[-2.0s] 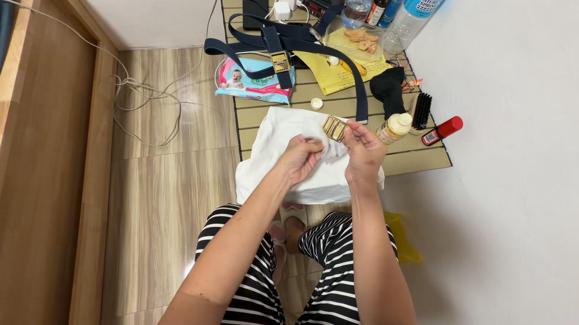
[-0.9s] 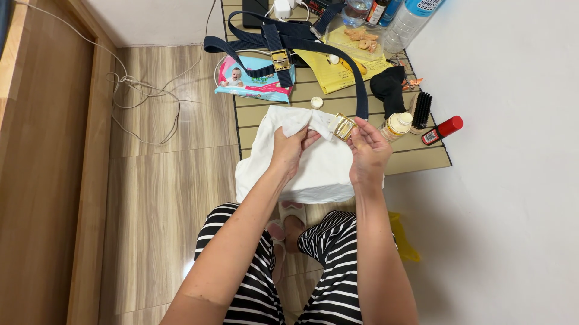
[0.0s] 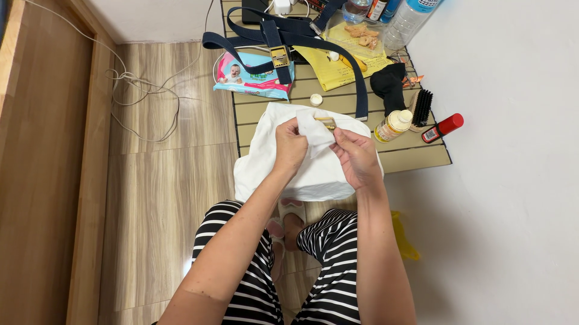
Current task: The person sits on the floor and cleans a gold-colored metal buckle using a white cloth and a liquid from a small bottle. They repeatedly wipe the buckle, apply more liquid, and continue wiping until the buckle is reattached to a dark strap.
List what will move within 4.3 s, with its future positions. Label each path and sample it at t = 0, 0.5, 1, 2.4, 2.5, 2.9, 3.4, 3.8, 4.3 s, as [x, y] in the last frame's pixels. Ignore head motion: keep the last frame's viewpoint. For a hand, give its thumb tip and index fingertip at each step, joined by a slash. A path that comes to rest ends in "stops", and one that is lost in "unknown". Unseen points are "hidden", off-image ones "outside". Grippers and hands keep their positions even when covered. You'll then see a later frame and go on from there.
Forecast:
gold metal buckle: [327, 122] [333, 123] [337, 135] [339, 133] [341, 134] [345, 133] [333, 132] [321, 131] [319, 124]
small white wet wipe: [314, 128] [321, 132] [315, 126] [314, 128] [315, 128] [321, 141] [340, 153] [355, 136] hidden
left hand: [316, 132]/[318, 122] [322, 137]/[327, 125] [324, 134]/[321, 106] [312, 136]/[301, 98] [310, 140]/[300, 99] [312, 137]/[294, 110] [314, 121]/[315, 116] [320, 125]/[323, 126] [321, 118]/[321, 119]
right hand: [339, 131]/[329, 129] [346, 132]/[337, 127] [342, 133]/[340, 127] [353, 130]/[351, 129] [356, 131]/[352, 129] [359, 133]/[354, 130] [348, 134]/[343, 130] [372, 142]/[373, 132] [420, 234]/[413, 225]

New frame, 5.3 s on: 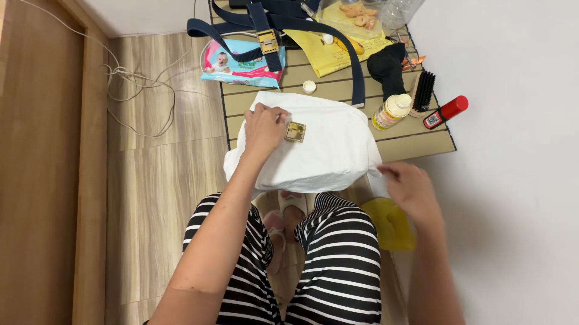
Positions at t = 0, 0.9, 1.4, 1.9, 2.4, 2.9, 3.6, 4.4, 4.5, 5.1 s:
gold metal buckle: [295, 132] [295, 132] [294, 133] [313, 126] [313, 128] [299, 148] [292, 258] [309, 255] [313, 255] [307, 253]
large white cloth: [306, 149] [299, 163] [297, 162] [301, 161] [302, 167] [288, 193] outside outside outside [307, 301]
left hand: [282, 119]/[286, 115] [275, 123]/[265, 126] [278, 137]/[285, 136] [302, 125]/[303, 120] [301, 136]/[301, 124] [286, 156]/[288, 150] [260, 287]/[272, 267] [279, 286]/[289, 280] [270, 313]/[281, 307] [288, 254]/[293, 253]
right hand: [390, 174]/[383, 168] [308, 138]/[312, 136] [295, 144]/[294, 139] [317, 125]/[312, 125] [316, 132]/[314, 130] [306, 164]/[300, 157] [359, 304]/[362, 282] [319, 279]/[317, 275] [323, 282]/[320, 278] [308, 284]/[309, 270]

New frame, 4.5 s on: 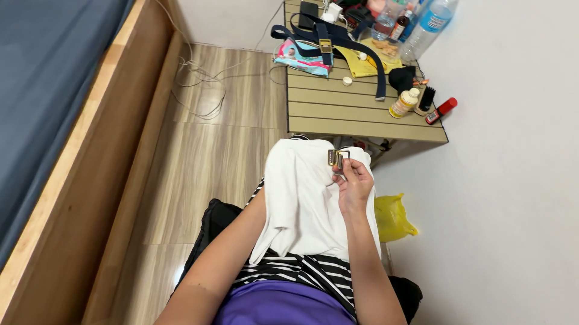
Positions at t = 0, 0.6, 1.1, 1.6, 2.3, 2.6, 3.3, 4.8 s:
gold metal buckle: [337, 159] [333, 161] [333, 159] [335, 165] [340, 165] [340, 168] [334, 170] [339, 176]
large white cloth: [312, 200] [325, 201] stops
left hand: [313, 161]/[320, 161] [318, 160]/[321, 160] [332, 169]/[329, 160] [325, 164]/[326, 161] [330, 171]/[330, 165] [332, 171]/[332, 165] [332, 171]/[330, 163] [329, 179]/[330, 168]
right hand: [347, 163]/[344, 163] [334, 169]/[336, 161] [339, 167]/[340, 160] [342, 164]/[344, 157] [343, 169]/[348, 163] [347, 169]/[349, 163] [336, 173]/[339, 167] [344, 168]/[343, 162]

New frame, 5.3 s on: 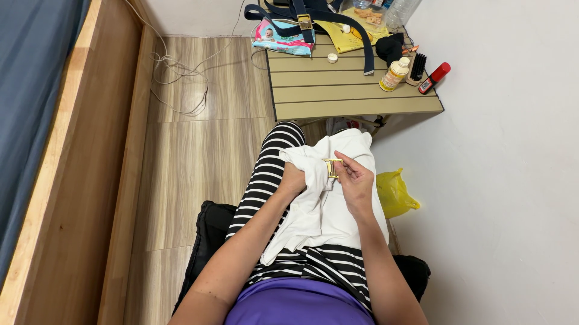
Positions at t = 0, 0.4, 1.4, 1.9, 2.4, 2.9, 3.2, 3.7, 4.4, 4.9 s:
gold metal buckle: [333, 168] [330, 163] [332, 157] [332, 156] [332, 155] [335, 160] [333, 164] [333, 165] [331, 159] [331, 159]
left hand: [322, 165]/[319, 156] [325, 168]/[321, 157] [326, 171]/[323, 159] [322, 164]/[320, 160] [312, 162]/[318, 159] [323, 169]/[321, 160] [319, 165]/[321, 160] [322, 163]/[322, 159] [321, 171]/[324, 168] [318, 169]/[321, 164]
right hand: [335, 164]/[336, 152] [337, 162]/[338, 152] [335, 164]/[338, 148] [328, 174]/[327, 148] [336, 164]/[337, 154] [332, 167]/[340, 148] [330, 170]/[330, 153] [326, 172]/[327, 158] [340, 160]/[340, 154] [335, 161]/[338, 154]

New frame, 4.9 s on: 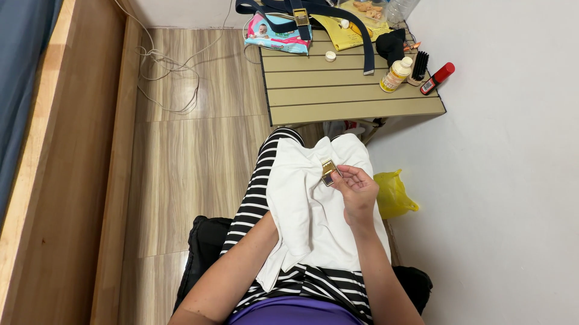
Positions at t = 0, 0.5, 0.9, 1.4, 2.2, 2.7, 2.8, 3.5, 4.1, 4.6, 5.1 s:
large white cloth: [321, 209] [319, 210] [317, 204] [320, 202] [315, 211] [313, 212] [313, 212] [315, 211] [317, 207] [311, 203] [319, 199]
small yellow-labelled polish bottle: [395, 75] [395, 75] [395, 75] [384, 80] [346, 162] [336, 160] [336, 160] [333, 159] [342, 156] [357, 130] [362, 82]
left hand: [317, 182]/[320, 177] [317, 180]/[321, 175] [311, 178]/[315, 174] [309, 177]/[313, 171] [314, 185]/[319, 179] [313, 185]/[318, 178] [312, 185]/[318, 178] [311, 184]/[317, 176] [312, 179]/[317, 171] [241, 151]/[244, 144] [285, 149]/[286, 141]
right hand: [335, 175]/[338, 167] [334, 168]/[339, 165] [382, 87]/[409, 79] [373, 94]/[388, 73] [352, 172]/[348, 147] [346, 169]/[339, 145] [347, 169]/[339, 146] [348, 166]/[331, 150] [355, 165]/[345, 144] [348, 141]/[359, 116] [352, 89]/[369, 76]

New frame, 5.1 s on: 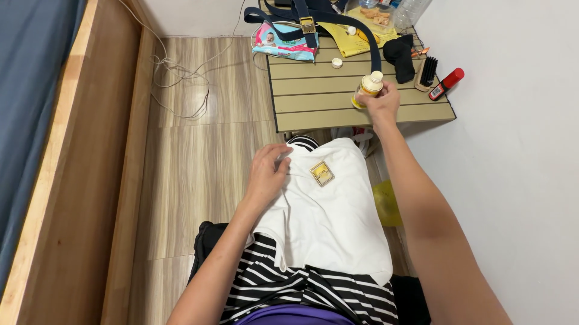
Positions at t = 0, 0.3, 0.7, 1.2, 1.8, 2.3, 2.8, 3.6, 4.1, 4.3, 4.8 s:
gold metal buckle: [322, 173] [322, 173] [322, 173] [321, 176] [304, 174] stops
large white cloth: [324, 209] [329, 205] [326, 208] [315, 209] [311, 206] [308, 207] [306, 210] [318, 211] stops
left hand: [289, 159]/[290, 150] [292, 163]/[294, 157] [310, 166]/[311, 162] [293, 151]/[288, 143] [283, 143]/[277, 150] [276, 145]/[272, 148] [277, 170]/[270, 175] [292, 193]/[302, 171] [291, 183]/[293, 163] [290, 197]/[296, 175] [284, 176]/[286, 162]
right hand: [357, 97]/[375, 84] [359, 88]/[386, 75] [350, 166]/[353, 161] [317, 192]/[330, 176] [304, 186]/[310, 166] [302, 188]/[306, 166] [304, 190]/[306, 166] [303, 188]/[303, 173] [302, 187]/[306, 166] [304, 187]/[306, 167] [304, 186]/[310, 164]

